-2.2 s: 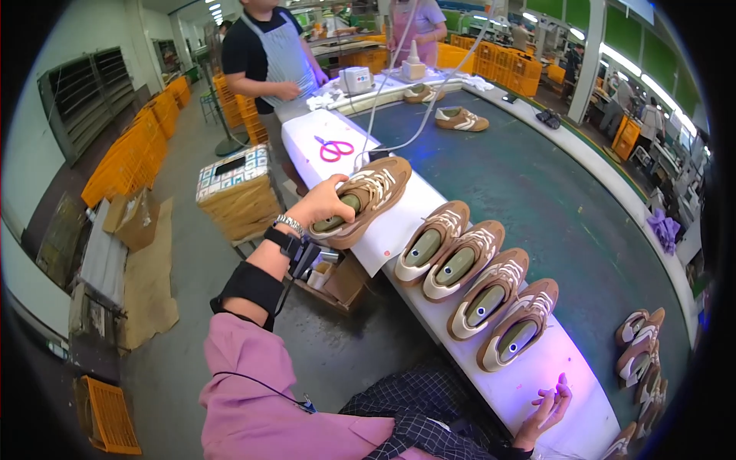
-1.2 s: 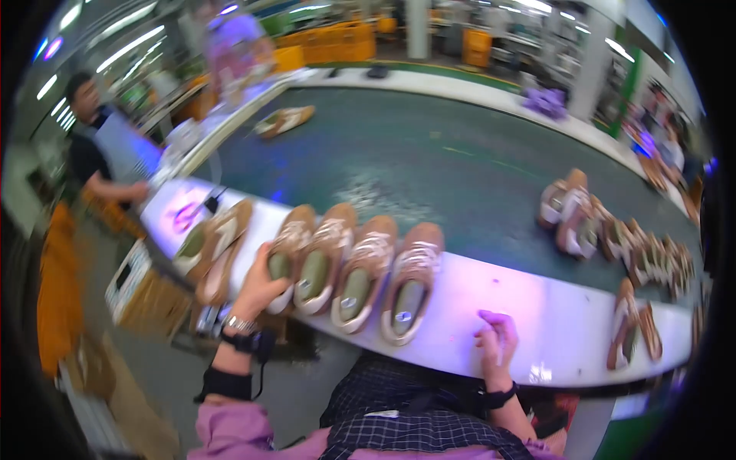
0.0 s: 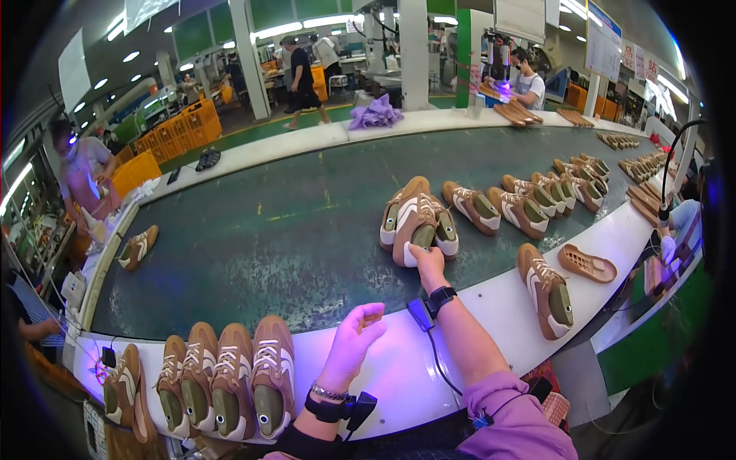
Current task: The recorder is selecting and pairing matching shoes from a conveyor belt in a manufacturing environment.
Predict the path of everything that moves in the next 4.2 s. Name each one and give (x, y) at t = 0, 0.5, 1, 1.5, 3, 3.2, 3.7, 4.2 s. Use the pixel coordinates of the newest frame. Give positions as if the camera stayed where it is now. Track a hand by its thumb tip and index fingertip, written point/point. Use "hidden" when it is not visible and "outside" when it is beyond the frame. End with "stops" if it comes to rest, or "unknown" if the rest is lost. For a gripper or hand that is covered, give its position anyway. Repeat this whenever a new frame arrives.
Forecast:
brown sneaker with green last: (415, 224) (408, 229) (321, 310) (326, 314) (329, 362) (249, 381) (170, 358) (177, 350)
brown sneaker with green last: (393, 219) (393, 219) (393, 219) (388, 217) (392, 347) (367, 361) (306, 382) (306, 380)
left hand: (386, 329)/(385, 309) (341, 307)/(340, 299) (297, 310)/(329, 297) (305, 329)/(331, 309) (294, 344)/(325, 334) (212, 364)/(242, 354) (152, 368)/(158, 355) (167, 338)/(166, 343)
right hand: (410, 245)/(424, 248) (416, 243)/(412, 240) (373, 318)/(376, 293) (376, 224)/(400, 223) (428, 371)/(423, 343) (404, 379)/(396, 354) (317, 413)/(323, 390) (331, 407)/(335, 383)

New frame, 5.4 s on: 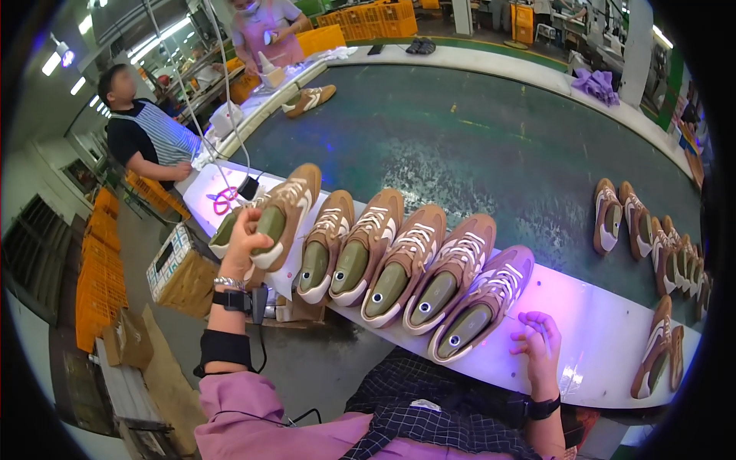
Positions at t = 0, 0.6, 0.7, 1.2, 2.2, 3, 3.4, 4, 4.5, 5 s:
brown sneaker with green last: (285, 215) (296, 229) stops
brown sneaker with green last: (483, 302) (483, 302) (483, 302) (491, 288) (546, 252) (527, 271) (469, 243) (446, 307) (545, 292) (538, 212)
brown sneaker with green last: (606, 215) (611, 219) (604, 216) (627, 223) (597, 286) (599, 295) (556, 325) (493, 384) (587, 362) (634, 266)
left hand: (271, 239)/(267, 211) (494, 359)/(516, 295) (522, 371)/(542, 317) (476, 336)/(485, 286) (532, 321)/(524, 257) (513, 305)/(520, 256) (432, 275)/(465, 274) (431, 340)/(457, 327) (532, 278)/(556, 267) (525, 205)/(530, 196)
right hand: (531, 329)/(529, 316) (608, 236)/(623, 235) (606, 225)/(619, 228) (638, 238)/(632, 232) (580, 340)/(599, 301) (595, 345)/(600, 311) (567, 356)/(565, 314) (520, 402)/(515, 380) (601, 386)/(600, 360) (643, 276)/(637, 258)

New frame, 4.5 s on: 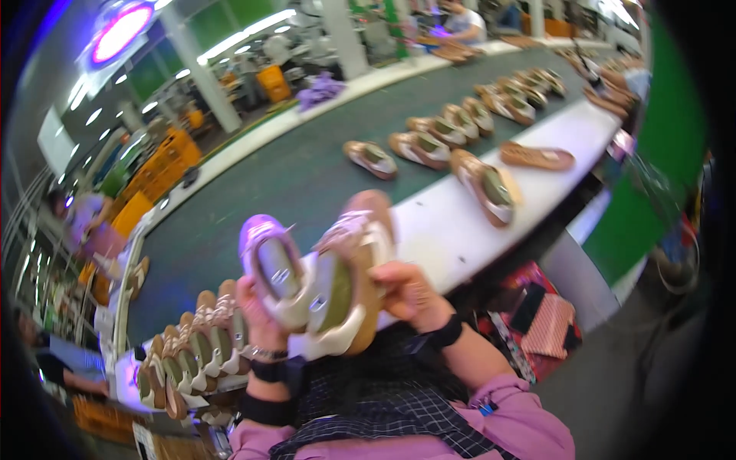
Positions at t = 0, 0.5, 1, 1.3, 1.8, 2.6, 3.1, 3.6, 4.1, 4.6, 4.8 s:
brown sneaker with green last: (276, 271) (255, 228) (246, 235) (247, 235) (246, 232) (256, 227) (245, 226) (223, 221) stops
brown sneaker with green last: (351, 274) (335, 182) (324, 195) (327, 198) (327, 199) (339, 207) (353, 216) (303, 217) (249, 167) stops
brown sneaker with green last: (370, 159) (370, 159) (370, 159) (370, 159) (370, 159) (370, 159) (370, 159) (370, 159) (370, 159) (356, 167) (352, 177)
left hand: (250, 273)/(269, 253) (248, 239)/(260, 229) (250, 247)/(262, 238) (252, 248)/(263, 239) (254, 247)/(264, 239) (272, 246)/(286, 234) (254, 239)/(264, 234) (279, 251)/(287, 247) (280, 246)/(286, 242) (255, 296)/(243, 276) (255, 325)/(233, 308)
right hand: (380, 272)/(357, 262) (356, 184)/(351, 180) (352, 196)/(350, 191) (354, 199)/(352, 194) (355, 199)/(353, 195) (368, 200)/(360, 196) (382, 204)/(360, 207) (320, 197)/(303, 201) (307, 190)/(316, 181) (362, 170)/(370, 167) (358, 168)/(357, 172)

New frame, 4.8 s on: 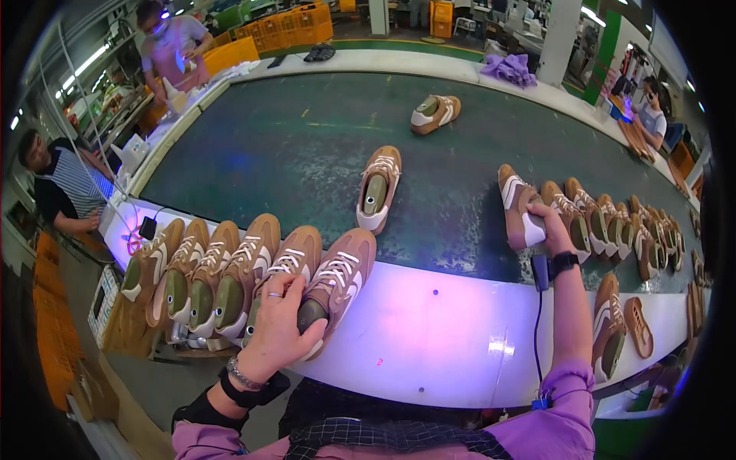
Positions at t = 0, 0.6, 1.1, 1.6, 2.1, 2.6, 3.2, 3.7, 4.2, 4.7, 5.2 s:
brown sneaker with green last: (333, 287) (406, 314) (405, 311) (409, 322) (412, 235) (393, 234) stops
brown sneaker with green last: (521, 208) (455, 318) (460, 315) (494, 340) (537, 261) (532, 263) stops
left hand: (321, 325)/(304, 283) (419, 337)/(394, 304) (409, 254)/(408, 258) (386, 335)/(409, 269) (374, 222)/(407, 204) (383, 240)/(387, 222) stops
right hand: (531, 205)/(526, 205) (445, 345)/(474, 336) (472, 259)/(463, 257) (490, 374)/(470, 305) (546, 251)/(522, 229) (533, 269)/(515, 253) (525, 273)/(508, 257) (521, 273)/(504, 258) stops

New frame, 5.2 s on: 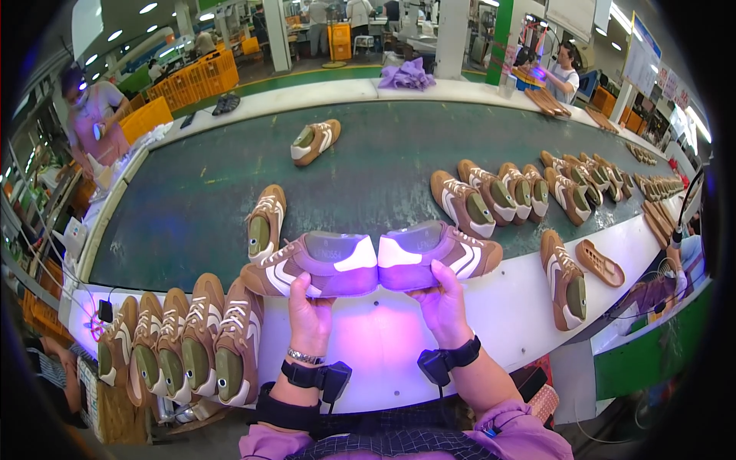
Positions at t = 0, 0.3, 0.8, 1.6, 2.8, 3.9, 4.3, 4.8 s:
brown sneaker with green last: (202, 335) (202, 335) (202, 335) (202, 335) (208, 322) (207, 353) (373, 263) (378, 255)
brown sneaker with green last: (313, 267) (305, 265) (318, 272) (270, 339) stops
brown sneaker with green last: (437, 255) (442, 253) (428, 256) (414, 329) (422, 327) (338, 331) (444, 260) (439, 262)
left hand: (302, 273)/(308, 258) (303, 275)/(303, 258) (299, 275)/(308, 261) (214, 353)/(206, 337) (220, 362)/(194, 330) (190, 411)/(217, 335) (390, 336)/(326, 261) (358, 294)/(379, 265)
right hand: (438, 262)/(420, 257) (436, 263)/(424, 254) (443, 264)/(424, 254) (447, 333)/(408, 326) (451, 338)/(414, 321) (362, 345)/(334, 330) (462, 307)/(422, 263) (459, 280)/(423, 264)

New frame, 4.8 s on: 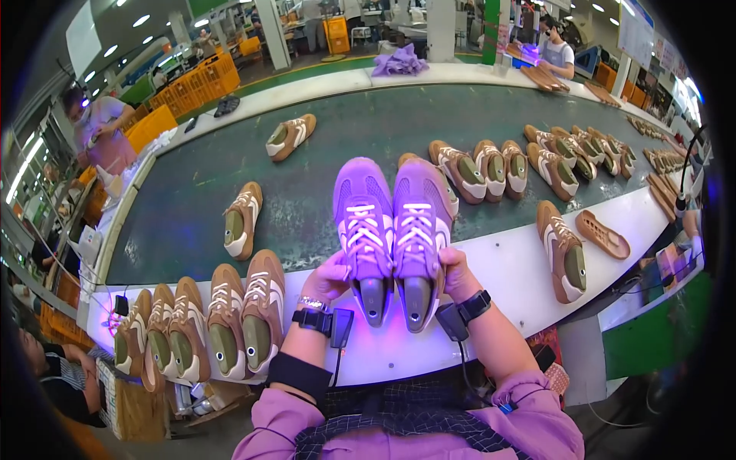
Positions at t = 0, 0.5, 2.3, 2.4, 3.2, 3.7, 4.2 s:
brown sneaker with green last: (365, 236) (324, 239) (320, 240) (320, 240) (329, 240) stops
brown sneaker with green last: (421, 239) (433, 222) (443, 232) stops
left hand: (344, 272)/(367, 246) (307, 245)/(321, 228) (321, 249)/(327, 236) (321, 250)/(326, 235) (324, 245)/(335, 234) stops
right hand: (440, 256)/(407, 242) (448, 220)/(431, 210) (448, 235)/(432, 229) stops

